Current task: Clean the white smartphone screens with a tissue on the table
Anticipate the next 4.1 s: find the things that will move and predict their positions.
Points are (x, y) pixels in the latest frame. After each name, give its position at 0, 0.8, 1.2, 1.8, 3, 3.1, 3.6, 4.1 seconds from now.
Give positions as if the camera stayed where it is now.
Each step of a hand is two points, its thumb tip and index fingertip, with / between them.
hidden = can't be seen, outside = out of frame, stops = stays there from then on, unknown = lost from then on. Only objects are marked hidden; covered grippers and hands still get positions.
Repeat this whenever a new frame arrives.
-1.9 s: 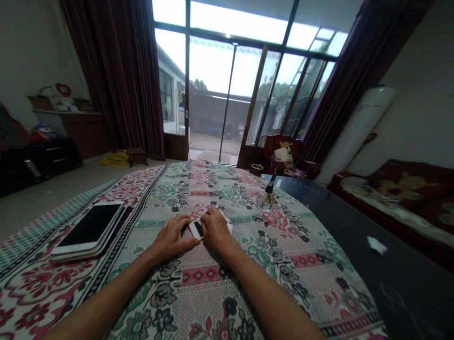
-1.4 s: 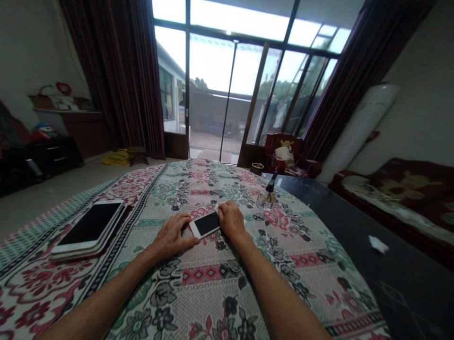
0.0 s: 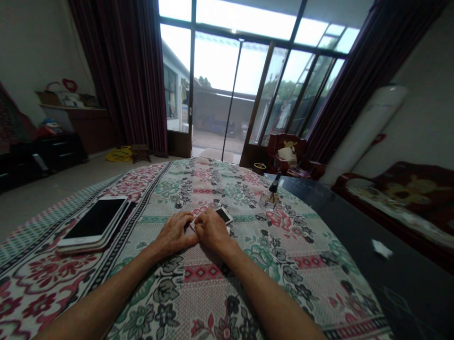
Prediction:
small white tissue: (193, 223) (211, 223) (216, 218) (226, 216) (216, 218) (213, 217) (211, 218) (209, 218)
right hand: (199, 222)/(197, 223) (216, 223)/(214, 226) (218, 220)/(217, 224) (227, 218)/(225, 222) (218, 221)/(218, 226) (215, 218)/(215, 223) (213, 220)/(212, 224) (211, 220)/(210, 225)

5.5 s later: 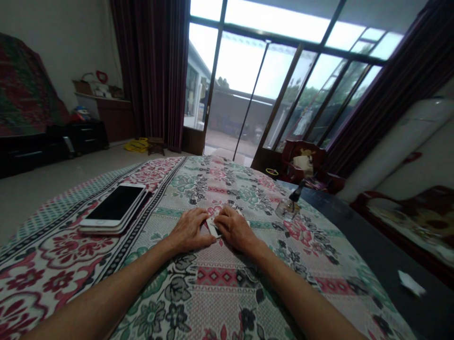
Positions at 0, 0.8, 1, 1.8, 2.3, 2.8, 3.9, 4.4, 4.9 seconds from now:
small white tissue: (212, 220) (210, 215) (208, 223) (210, 218) (219, 227) (214, 215) (221, 216) (228, 221) (224, 214)
right hand: (216, 222)/(215, 228) (212, 219)/(211, 224) (212, 228)/(212, 235) (212, 220)/(211, 224) (222, 237)/(220, 241) (218, 218)/(217, 223) (224, 217)/(220, 220) (231, 227)/(227, 231) (227, 216)/(224, 220)

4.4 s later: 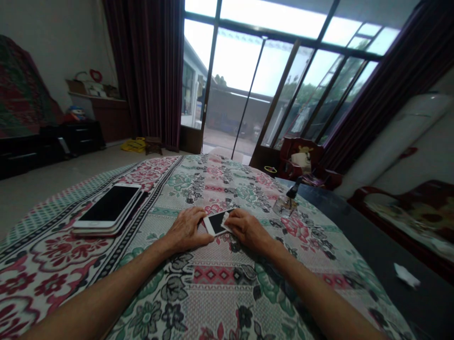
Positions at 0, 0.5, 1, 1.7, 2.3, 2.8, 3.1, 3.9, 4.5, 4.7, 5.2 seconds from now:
small white tissue: (225, 219) (222, 213) (226, 221) (232, 217) (233, 211) (239, 221) (235, 216) (233, 218) (231, 210) (224, 217) (225, 215)
left hand: (210, 237)/(209, 218) (209, 237)/(209, 218) (209, 237)/(209, 218) (208, 234)/(210, 217) (208, 233)/(210, 216) (208, 233)/(211, 215) (208, 234)/(211, 216) (206, 228)/(211, 212) stops
right hand: (229, 225)/(224, 229) (225, 214)/(221, 218) (231, 224)/(225, 228) (238, 220)/(232, 224) (236, 210)/(231, 213) (244, 225)/(238, 229) (240, 218)/(235, 222) (238, 222)/(232, 225) (235, 212)/(231, 217) (229, 219)/(224, 224) (230, 216)/(224, 218)

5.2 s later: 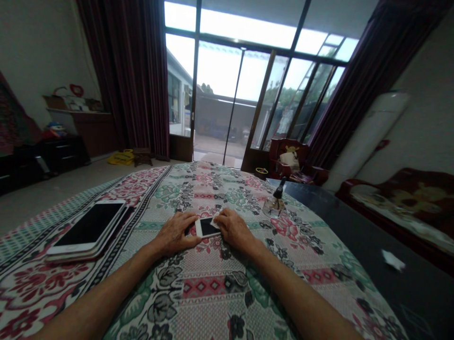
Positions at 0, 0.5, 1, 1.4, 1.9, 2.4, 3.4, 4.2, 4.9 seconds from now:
small white tissue: (214, 222) (210, 221) (215, 220) (201, 224) (206, 221) (197, 226) (208, 221) (199, 225) (207, 223)
right hand: (220, 223)/(214, 225) (215, 220)/(211, 221) (217, 221)/(213, 223) (207, 225)/(202, 229) (214, 224)/(204, 226) (206, 230)/(196, 234) (214, 225)/(209, 228) (204, 234)/(199, 232) (212, 232)/(207, 231)

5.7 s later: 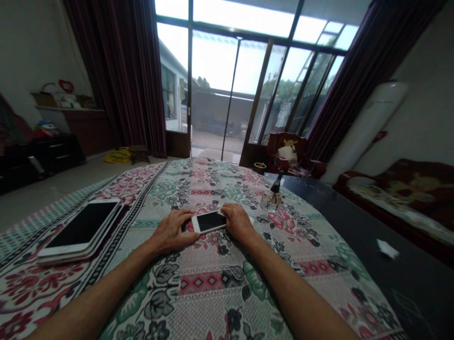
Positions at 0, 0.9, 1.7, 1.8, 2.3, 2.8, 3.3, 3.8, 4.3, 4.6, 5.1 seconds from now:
white smartphone: (216, 221) (213, 221) (212, 221) (211, 221) (204, 223) (204, 221) (207, 223) stops
small white tissue: (221, 211) (224, 209) (223, 217) (224, 216) (216, 217) (218, 218) (216, 215) (217, 219) (214, 217) stops
right hand: (228, 215)/(220, 217) (227, 212)/(223, 217) (228, 220)/(223, 221) (229, 220)/(223, 221) (223, 217)/(214, 220) (224, 223)/(216, 228) (222, 216)/(213, 220) (223, 223)/(216, 229) (219, 217)/(212, 221) stops

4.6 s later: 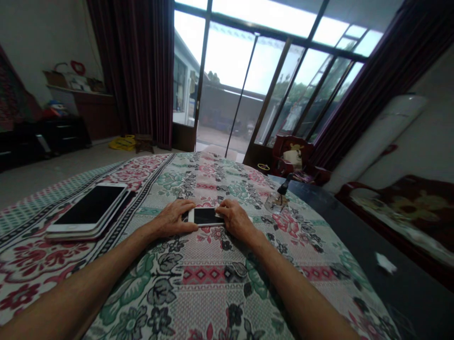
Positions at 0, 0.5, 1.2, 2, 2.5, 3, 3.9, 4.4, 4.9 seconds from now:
small white tissue: (217, 212) (220, 212) (213, 214) (203, 217) (207, 211) (198, 217) (193, 218) (199, 211) (193, 210)
left hand: (195, 226)/(199, 209) (196, 227)/(198, 209) (195, 227)/(198, 208) (196, 227)/(199, 209) (195, 227)/(199, 209) (189, 228)/(193, 207) (187, 228)/(195, 210) (185, 226)/(195, 209) (186, 222)/(196, 216)
right hand: (224, 214)/(214, 216) (224, 212)/(217, 214) (218, 218)/(209, 219) (210, 223)/(202, 228) (211, 212)/(203, 214) (208, 224)/(196, 227) (201, 225)/(190, 227) (205, 217)/(196, 219) (198, 213)/(190, 215)

